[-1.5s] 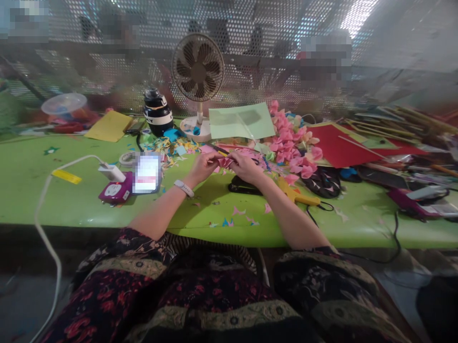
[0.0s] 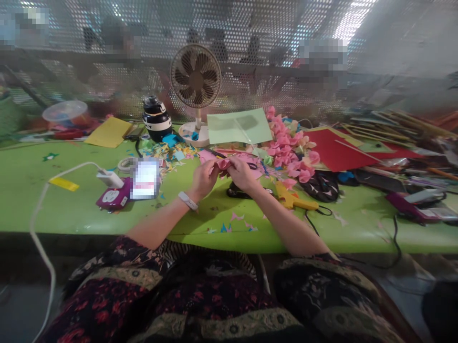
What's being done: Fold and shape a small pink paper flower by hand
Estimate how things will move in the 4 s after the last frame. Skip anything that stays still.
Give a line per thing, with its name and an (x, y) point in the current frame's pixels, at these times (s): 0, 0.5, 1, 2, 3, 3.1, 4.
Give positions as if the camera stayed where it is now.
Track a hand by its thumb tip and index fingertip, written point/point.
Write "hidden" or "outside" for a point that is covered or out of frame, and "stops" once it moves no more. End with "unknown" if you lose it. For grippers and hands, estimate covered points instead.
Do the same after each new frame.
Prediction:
left hand: (222, 163)/(224, 163) (218, 173)/(223, 156) (221, 172)/(225, 155) (221, 164)/(220, 160) (221, 165)/(221, 165) (219, 165)/(220, 165) (216, 158)/(215, 156)

